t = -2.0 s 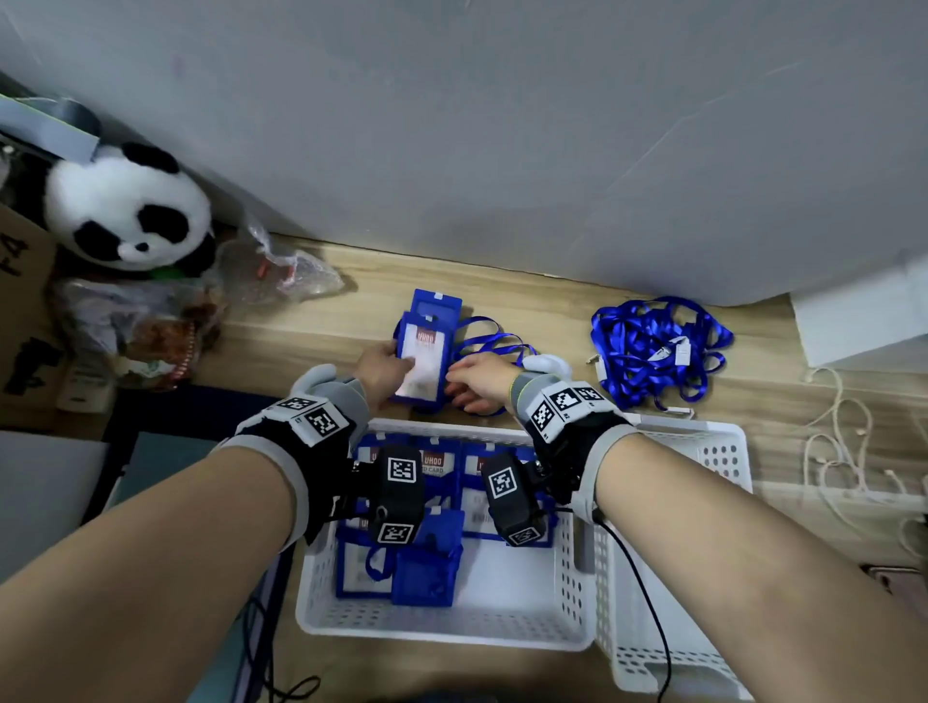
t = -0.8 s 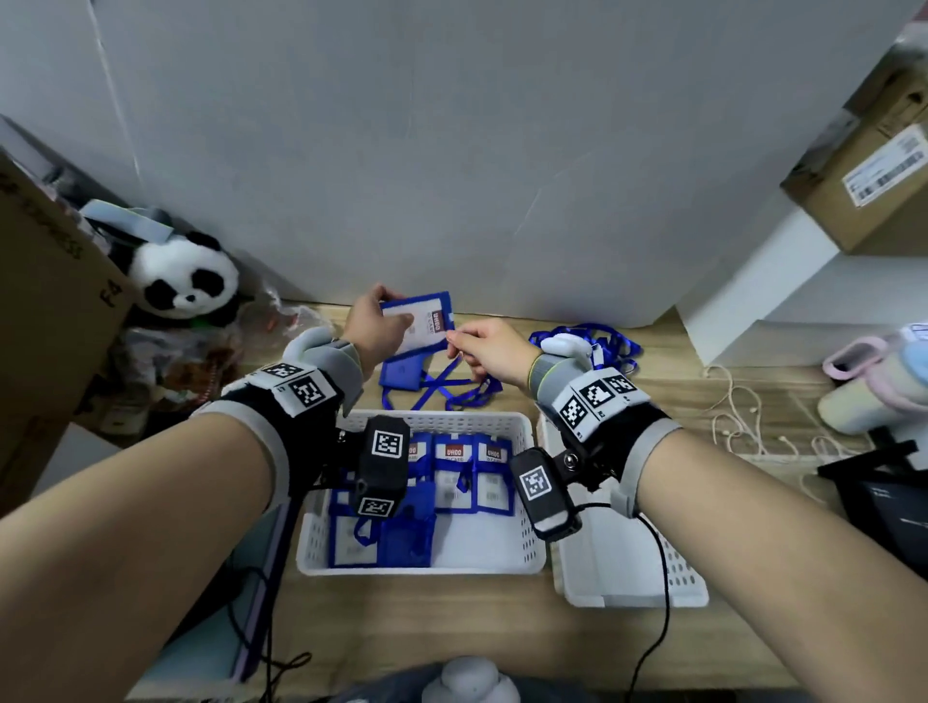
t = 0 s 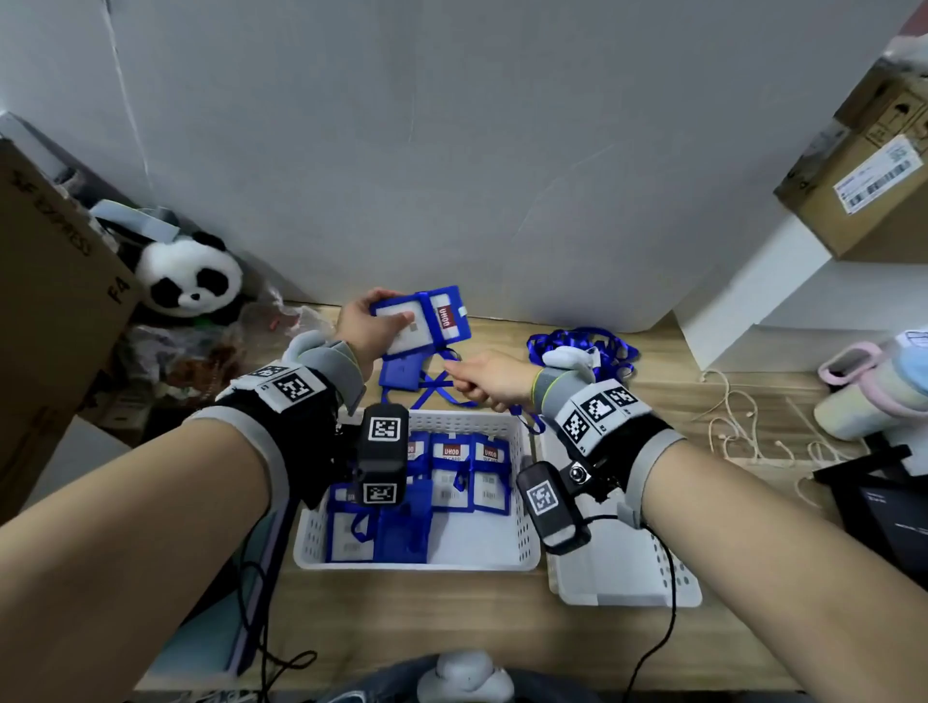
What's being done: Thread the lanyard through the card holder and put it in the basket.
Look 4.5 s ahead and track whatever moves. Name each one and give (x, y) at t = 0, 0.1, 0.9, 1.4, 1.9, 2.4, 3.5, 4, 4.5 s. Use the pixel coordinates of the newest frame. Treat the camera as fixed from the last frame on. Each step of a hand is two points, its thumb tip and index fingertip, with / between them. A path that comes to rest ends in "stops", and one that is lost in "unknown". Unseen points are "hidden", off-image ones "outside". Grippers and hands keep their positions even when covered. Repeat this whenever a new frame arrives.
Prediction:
blue card holder with lanyard, white insert showing: (422, 322) (417, 339) (426, 340) (441, 358) (439, 356) (439, 363) (421, 354) (437, 387) (451, 516)
left hand: (411, 315)/(408, 301) (408, 330)/(411, 314) (411, 335)/(406, 324) (433, 360)/(417, 345) (436, 357)/(418, 343) (440, 360)/(420, 349) (406, 352)/(394, 342) (423, 397)/(415, 385) (400, 451)/(408, 453)
right hand: (444, 358)/(466, 383) (443, 344)/(464, 369) (460, 363)/(449, 387) (451, 335)/(455, 333) (452, 337)/(443, 335) (453, 354)/(447, 353) (447, 384)/(451, 385) (459, 382)/(457, 388) (478, 482)/(487, 501)

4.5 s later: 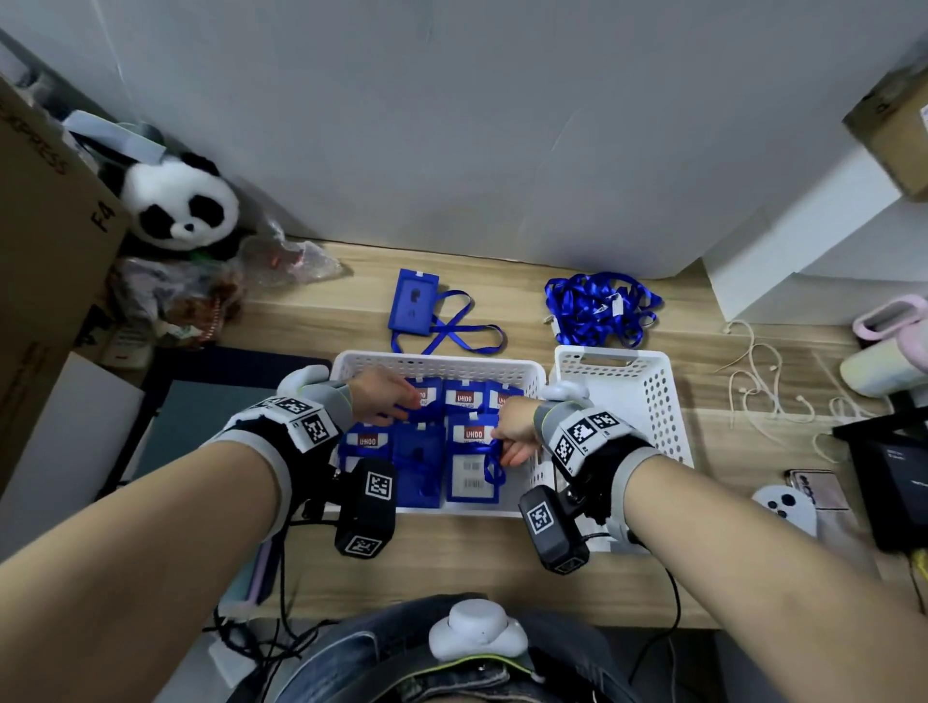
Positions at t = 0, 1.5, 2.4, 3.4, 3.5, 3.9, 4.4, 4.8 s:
blue card holder with lanyard, plain back showing: (413, 302) (415, 216) (431, 187) (478, 271) (475, 259) (463, 295) (456, 272) (471, 303)
left hand: (414, 398)/(422, 400) (392, 307)/(394, 305) (403, 256)/(406, 261) (440, 279)/(442, 260) (439, 266)/(436, 248) (428, 284)/(430, 262) (423, 270)/(416, 256) (451, 323)/(448, 285)
right hand: (492, 431)/(501, 449) (450, 311)/(447, 318) (442, 278)/(453, 267) (506, 281)/(497, 286) (488, 298)/(492, 312) (468, 259)/(487, 288) (468, 305)/(476, 330) (473, 267)/(478, 289)

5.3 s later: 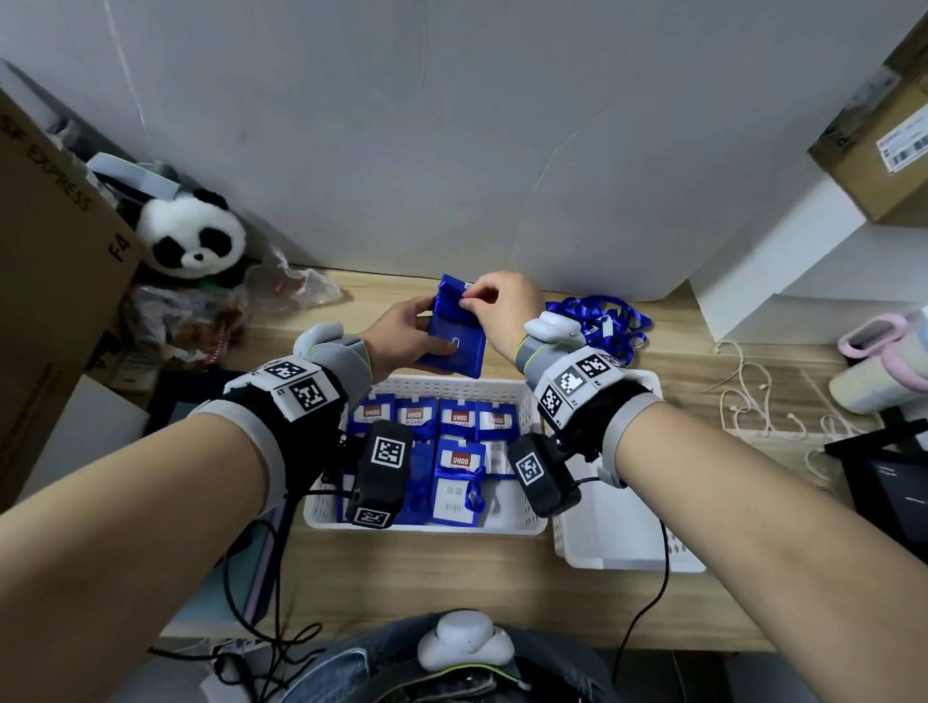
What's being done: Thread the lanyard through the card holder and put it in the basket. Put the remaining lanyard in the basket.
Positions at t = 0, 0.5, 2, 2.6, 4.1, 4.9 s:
blue card holder with lanyard, plain back showing: (455, 328) (447, 332) (433, 355) (453, 373) (499, 488) (499, 488)
left hand: (455, 350)/(456, 307) (450, 351)/(450, 314) (422, 368)/(430, 336) (438, 393)/(444, 355) (519, 332)/(520, 348) (565, 314)/(542, 316)
right hand: (463, 297)/(460, 297) (459, 319)/(451, 301) (447, 373)/(448, 368) (489, 365)/(490, 376) (570, 365)/(568, 370) (597, 309)/(631, 303)

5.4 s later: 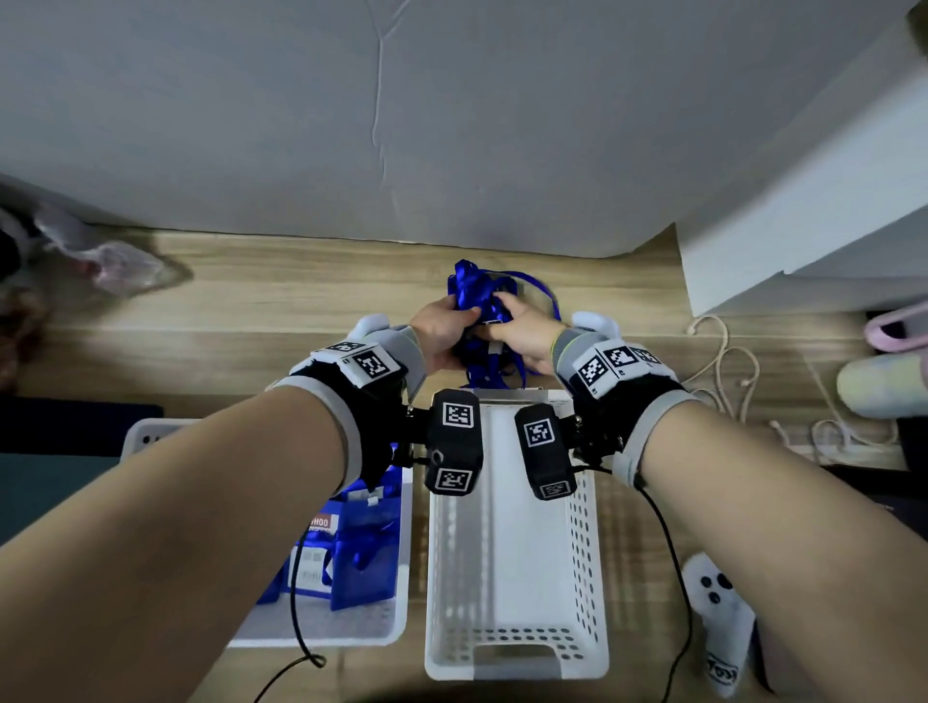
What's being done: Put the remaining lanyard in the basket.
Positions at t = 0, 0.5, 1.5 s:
bundle of blue lanyards: (489, 319) (494, 271) (510, 546)
left hand: (479, 310)/(485, 305) (486, 256)/(495, 248) (508, 552)/(515, 535)
right hand: (467, 330)/(487, 295) (480, 279)/(488, 234) (498, 540)/(510, 479)

